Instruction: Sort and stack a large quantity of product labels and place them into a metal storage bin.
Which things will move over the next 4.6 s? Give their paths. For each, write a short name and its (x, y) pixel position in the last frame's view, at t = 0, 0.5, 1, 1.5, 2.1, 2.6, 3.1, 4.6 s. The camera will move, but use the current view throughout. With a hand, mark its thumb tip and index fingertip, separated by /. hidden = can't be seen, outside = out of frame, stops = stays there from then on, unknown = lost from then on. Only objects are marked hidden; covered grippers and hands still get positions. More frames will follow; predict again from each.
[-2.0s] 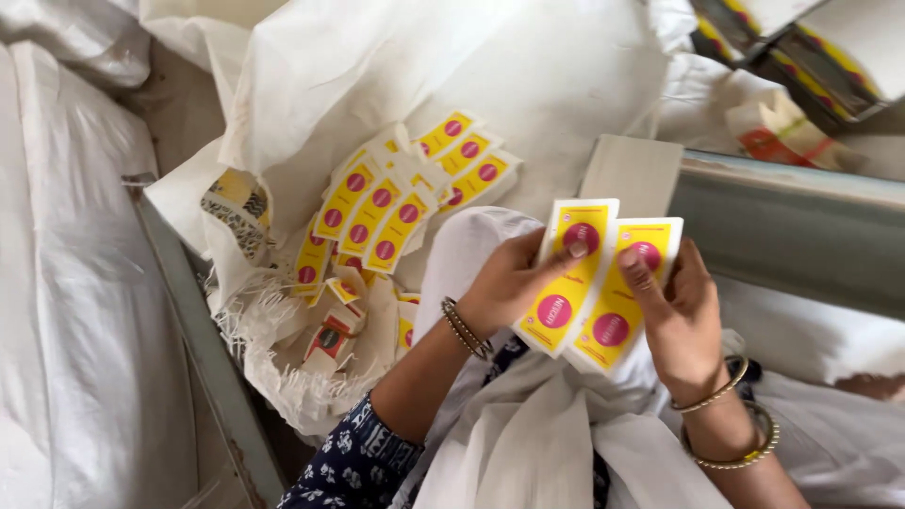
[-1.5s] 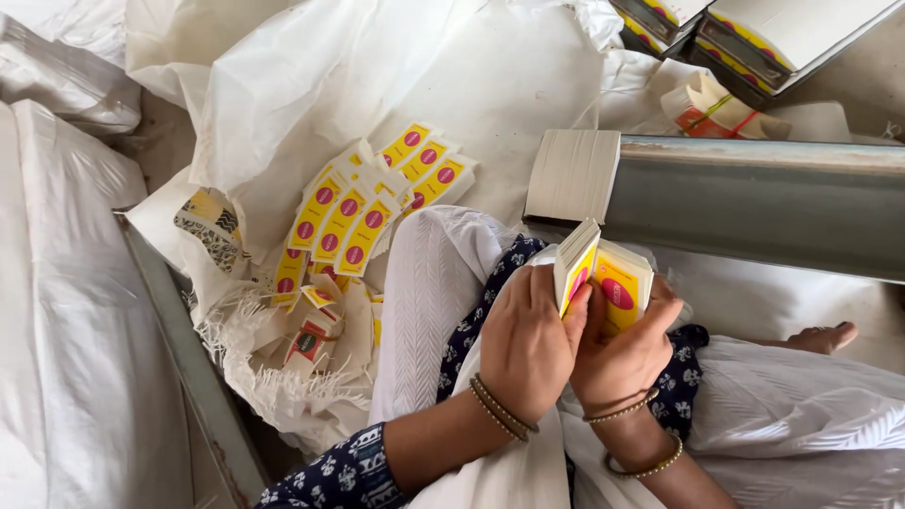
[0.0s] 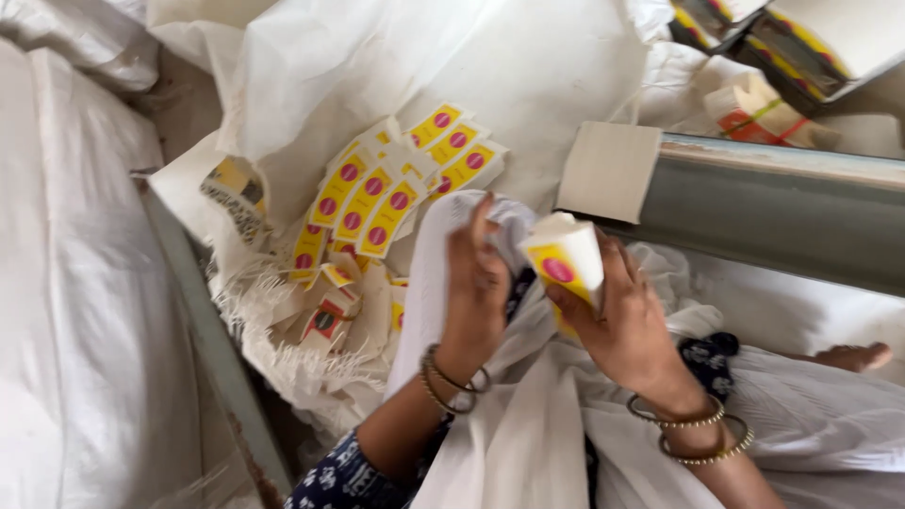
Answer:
stack of yellow and pink labels: (566, 263) (450, 273) (462, 266) (487, 282) (451, 258) (462, 267) (470, 258) (447, 265)
left hand: (503, 253)/(485, 203) (350, 290)/(389, 247) (414, 267)/(388, 209) (451, 244)/(434, 204) (407, 221)/(419, 211) (446, 277)/(415, 223) (437, 276)/(423, 233) (430, 275)/(434, 227)
right hand: (551, 291)/(572, 238) (464, 294)/(455, 242) (472, 288)/(462, 238) (534, 242)/(500, 224) (460, 285)/(466, 219) (458, 283)/(475, 237) (507, 282)/(520, 241) (447, 287)/(465, 242)

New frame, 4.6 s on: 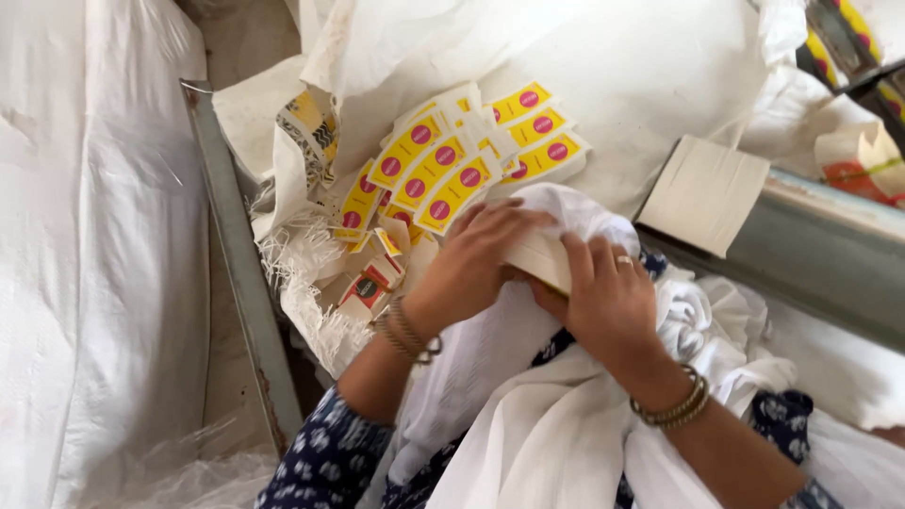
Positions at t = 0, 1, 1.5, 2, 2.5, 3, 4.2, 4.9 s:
stack of yellow and pink labels: (544, 259) (556, 260) (566, 273) (565, 255) (742, 218) (863, 242) (779, 216) (786, 220)
left hand: (522, 265)/(542, 214) (498, 260)/(530, 203) (579, 223)/(581, 210) (542, 283)/(578, 199) (684, 209)/(735, 162) (813, 154)/(835, 108) (743, 276)/(792, 214) (730, 261)/(797, 219)
right hand: (536, 281)/(571, 237) (533, 278)/(577, 244) (553, 291)/(578, 248) (552, 285)/(602, 264) (793, 251)/(828, 181) (838, 251)/(867, 262) (785, 227)/(786, 209) (773, 252)/(791, 209)

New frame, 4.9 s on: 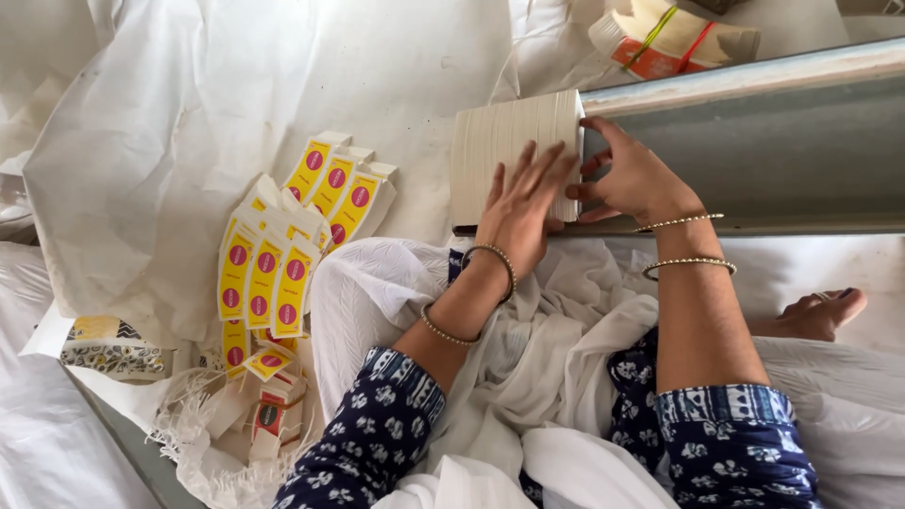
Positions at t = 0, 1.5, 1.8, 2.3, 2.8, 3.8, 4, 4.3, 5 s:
left hand: (544, 222)/(566, 155) (560, 234)/(583, 153) (574, 218)/(577, 141) (381, 175)/(345, 127) (305, 247)/(299, 237) (288, 312)/(228, 279) (259, 293)/(234, 267) (237, 266)/(208, 263) (232, 292)/(226, 275)
right hand: (571, 195)/(576, 128) (591, 176)/(589, 120) (576, 180)/(576, 117) (548, 135)/(567, 84) (352, 205)/(363, 200) (164, 240)/(150, 182) (265, 282)/(289, 259) (261, 314)/(306, 271) (304, 297)/(329, 266)

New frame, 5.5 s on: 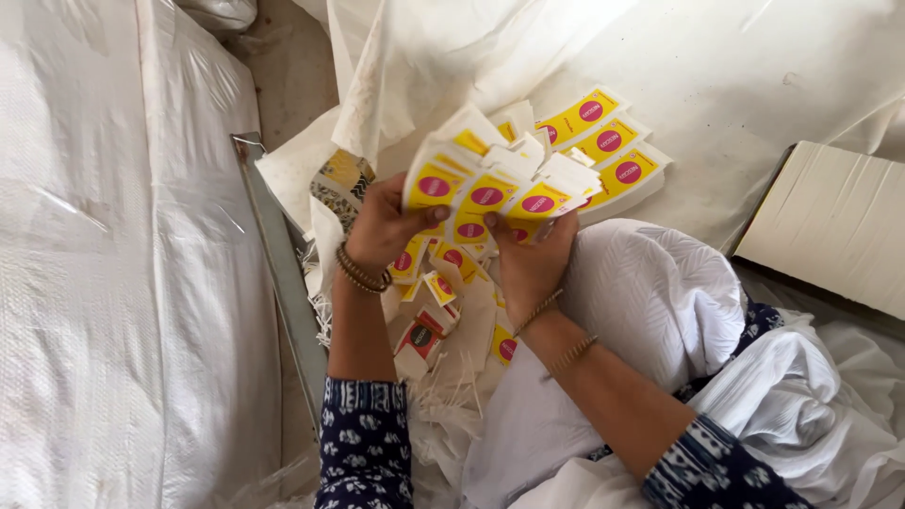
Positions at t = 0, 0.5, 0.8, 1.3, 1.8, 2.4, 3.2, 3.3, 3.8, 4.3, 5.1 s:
stack of yellow and pink labels: (488, 191) outside outside outside outside outside outside outside outside outside outside
left hand: (447, 218)/(447, 197) outside outside/(651, 506) outside/(670, 485) outside/(698, 482) outside/(754, 495) outside outside outside outside/(796, 508) outside

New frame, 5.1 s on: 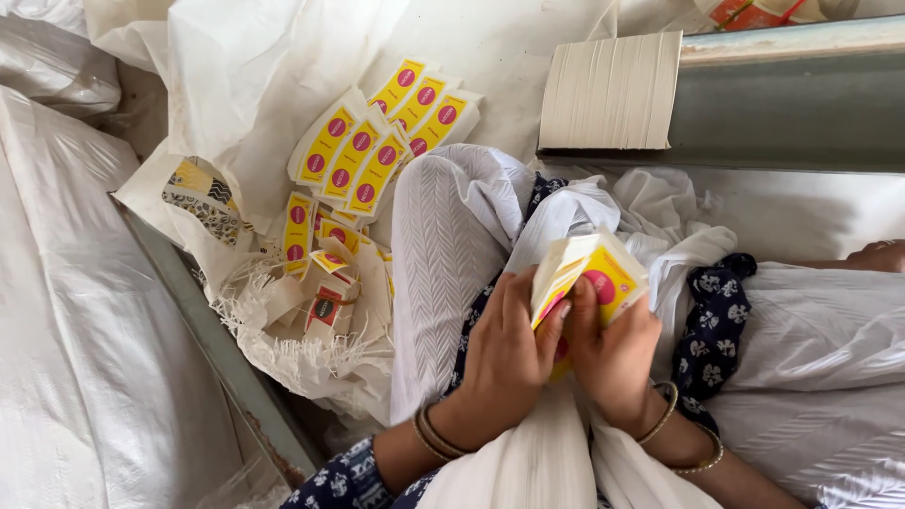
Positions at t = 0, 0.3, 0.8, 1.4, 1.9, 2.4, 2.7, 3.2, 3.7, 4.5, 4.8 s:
stack of yellow and pink labels: (583, 290) (576, 296) (599, 310) (596, 270) (551, 283) (429, 273) (437, 269) (429, 276) (449, 286) (421, 255) (422, 249)
left hand: (561, 304)/(544, 271) (546, 303)/(531, 269) (557, 330)/(546, 296) (559, 279)/(555, 247) (511, 314)/(502, 244) (366, 281)/(348, 239) (336, 310)/(358, 254) (399, 291)/(364, 226) (471, 306)/(428, 218) (427, 269)/(425, 232) (293, 255)/(307, 215)
right hand: (583, 283)/(600, 273) (603, 282)/(602, 267) (590, 296)/(628, 274) (666, 263)/(619, 240) (587, 309)/(610, 239) (461, 290)/(448, 245) (454, 292)/(450, 239) (463, 286)/(445, 248) (524, 241)/(479, 211) (426, 298)/(400, 217) (425, 272)/(438, 235)

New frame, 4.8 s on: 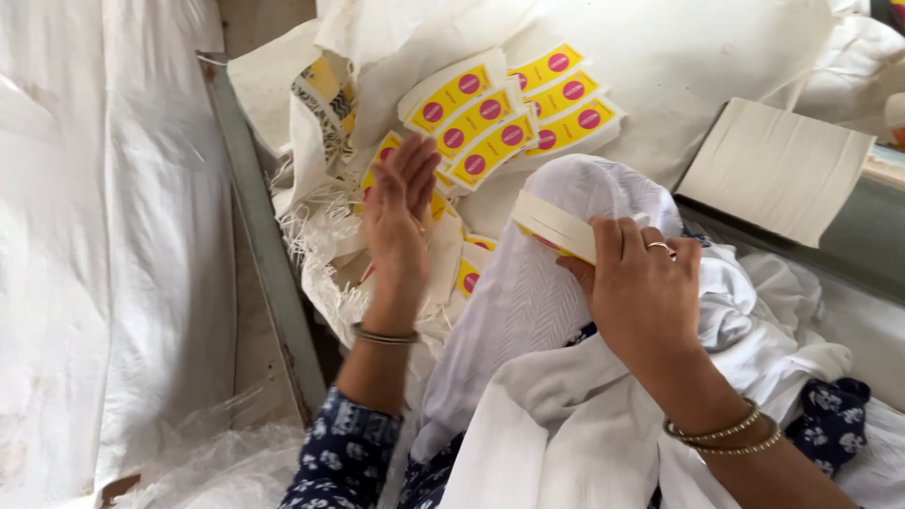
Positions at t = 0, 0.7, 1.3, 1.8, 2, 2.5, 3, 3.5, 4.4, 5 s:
stack of yellow and pink labels: (568, 233) (566, 237) (596, 239) outside (862, 204) (849, 181) (857, 180) (863, 182) (865, 191) hidden
left hand: (435, 186)/(446, 146) (480, 223)/(500, 186) (570, 241)/(594, 206) (847, 99)/(891, 13) (891, 160)/outside (808, 243)/(857, 174) (811, 226)/(852, 179) (831, 244)/(886, 156) (819, 253)/(897, 166) (824, 198)/(866, 125)
right hand: (560, 258)/(596, 226) (556, 255)/(590, 234) (609, 272)/(629, 227) outside (851, 215)/(880, 222) (860, 178)/(855, 183) (835, 191)/(857, 177) (857, 193)/(873, 166) (872, 208)/(892, 174) (832, 219)/(853, 186)

